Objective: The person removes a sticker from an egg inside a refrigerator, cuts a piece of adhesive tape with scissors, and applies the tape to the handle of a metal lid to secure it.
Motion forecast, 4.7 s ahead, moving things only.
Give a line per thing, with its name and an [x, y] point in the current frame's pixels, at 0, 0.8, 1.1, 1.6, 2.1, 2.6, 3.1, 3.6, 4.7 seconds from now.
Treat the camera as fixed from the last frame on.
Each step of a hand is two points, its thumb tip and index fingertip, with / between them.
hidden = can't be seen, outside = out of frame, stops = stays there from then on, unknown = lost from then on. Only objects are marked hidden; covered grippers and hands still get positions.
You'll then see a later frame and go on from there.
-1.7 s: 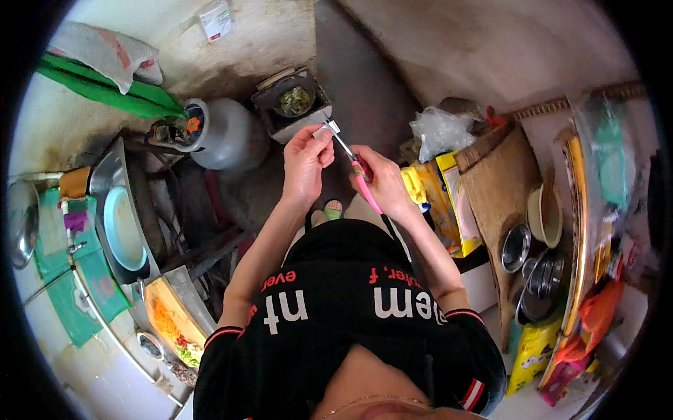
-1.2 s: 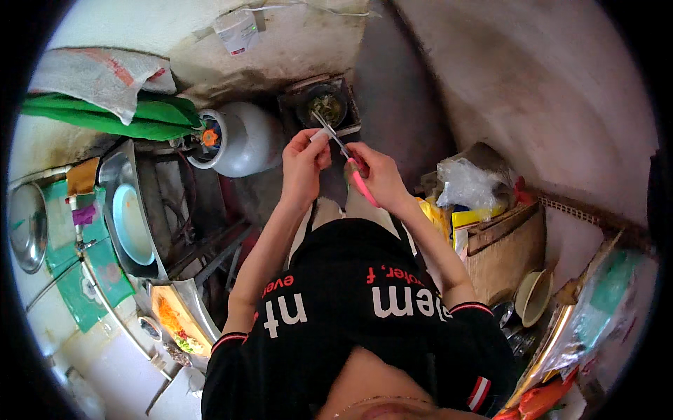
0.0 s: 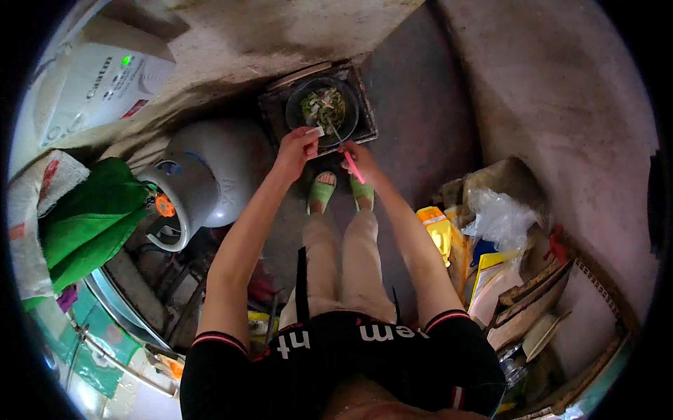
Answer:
pink-handled scissors: [346, 154] [548, 100] [568, 33] hidden outside outside outside [499, 90] [453, 152]
small piece of adhesive tape: [316, 131] [507, 105] [542, 46] outside outside outside [490, 89] [485, 212] [406, 209]
left hand: [317, 133]/[318, 134] [517, 128]/[504, 120] [558, 63]/[546, 62] outside outside outside [501, 99]/[492, 99] [490, 220]/[480, 218] [413, 208]/[412, 222]
right hand: [340, 165]/[339, 151] [539, 114]/[549, 75] [568, 43]/[560, 14] unknown

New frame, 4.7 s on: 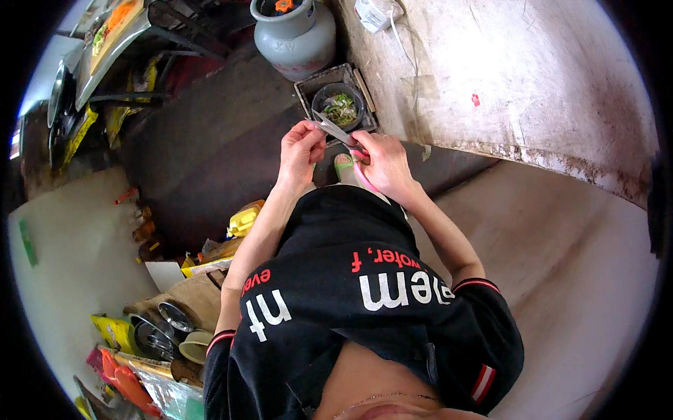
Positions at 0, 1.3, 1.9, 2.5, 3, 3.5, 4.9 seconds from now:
pink-handled scissors: [349, 143] [354, 137] [305, 132] [149, 209] [103, 331] [125, 366] hidden
small piece of adhesive tape: [321, 127] [317, 107] [192, 181] [180, 272] [173, 278] [187, 290] [399, 279]
left hand: [321, 131]/[315, 131] [312, 105]/[314, 106] [191, 188]/[194, 186] [179, 275]/[180, 272] [174, 280]/[175, 279] [188, 291]/[188, 288] [403, 278]/[404, 276]
right hand: [356, 155]/[357, 141] [350, 134]/[354, 134] [298, 141]/[303, 138] [146, 217]/[151, 209] [102, 324]/[101, 326] [127, 364]/[124, 363] [398, 285]/[400, 284]

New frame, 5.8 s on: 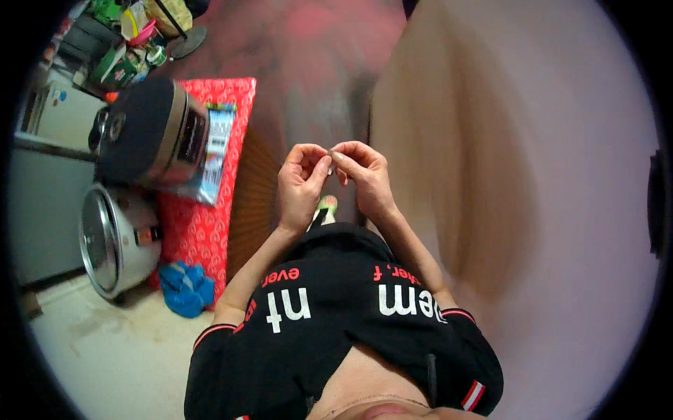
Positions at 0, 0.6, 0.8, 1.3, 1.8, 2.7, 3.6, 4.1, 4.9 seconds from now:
small piece of adhesive tape: [331, 165] outside outside outside outside outside outside stops
left hand: [327, 158]/[326, 157] outside outside outside outside outside outside stops
right hand: [337, 156]/[333, 154] outside outside outside outside outside outside stops

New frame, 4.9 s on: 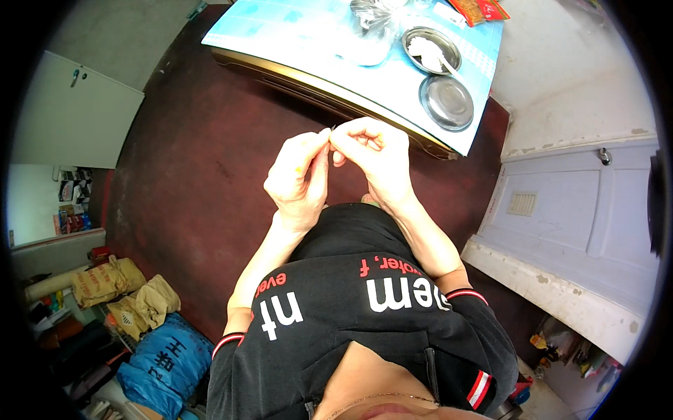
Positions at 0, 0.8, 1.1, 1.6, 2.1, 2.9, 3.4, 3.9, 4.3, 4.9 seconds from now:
small piece of adhesive tape: [331, 130] [331, 127] [332, 126] [332, 126] [330, 126] [332, 122] [331, 121] [332, 121] [329, 126] [328, 144]
left hand: [325, 147]/[329, 134] [325, 143]/[328, 130] [325, 142]/[329, 130] [326, 143]/[327, 133] [324, 144]/[324, 133] [327, 144]/[327, 127] [325, 139]/[325, 127] [322, 136]/[324, 127] [322, 134]/[324, 129] [320, 131]/[320, 126]

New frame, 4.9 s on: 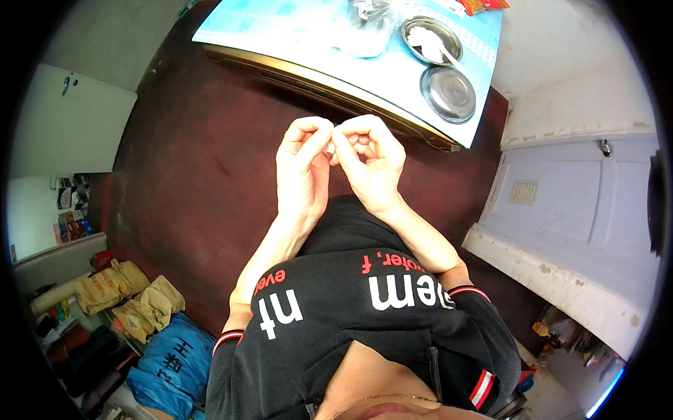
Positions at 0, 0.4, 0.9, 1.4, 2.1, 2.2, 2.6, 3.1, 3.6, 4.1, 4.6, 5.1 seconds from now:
left hand: [323, 132]/[322, 127] [323, 136]/[319, 131] [325, 137]/[318, 134] [326, 135]/[321, 130] [326, 144]/[324, 140] [327, 146]/[324, 140] [325, 143]/[321, 139] [325, 142]/[324, 132] [328, 142]/[321, 132] [324, 145]/[322, 137] [326, 147]/[324, 138] [331, 145]/[327, 137]

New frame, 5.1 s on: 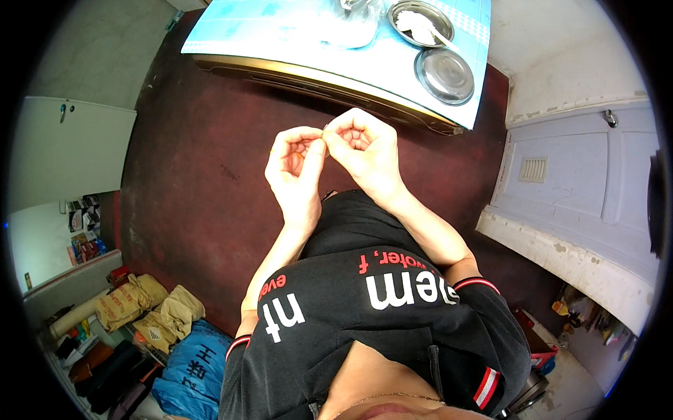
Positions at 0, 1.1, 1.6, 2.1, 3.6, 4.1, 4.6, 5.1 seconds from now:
small piece of adhesive tape: [324, 134] [320, 129] [320, 134] [332, 142] [453, 119] [462, 66] [451, 91] hidden
round metal lid: [445, 76] [445, 76] [445, 76] [445, 76] [445, 76] [447, 76] [420, 99] [388, 34]
left hand: [323, 143]/[318, 135] [313, 137]/[313, 133] [308, 137]/[306, 134] [319, 139]/[317, 135] [398, 122]/[402, 128] [415, 115]/[418, 118] [391, 102]/[394, 103] [323, 71]/[330, 51]
right hand: [325, 136]/[329, 135] [326, 136]/[326, 132] [328, 146]/[329, 143] [352, 141]/[339, 127] [460, 125]/[464, 119] [467, 71]/[467, 69] [458, 96]/[456, 93] [485, 66]/[475, 61]

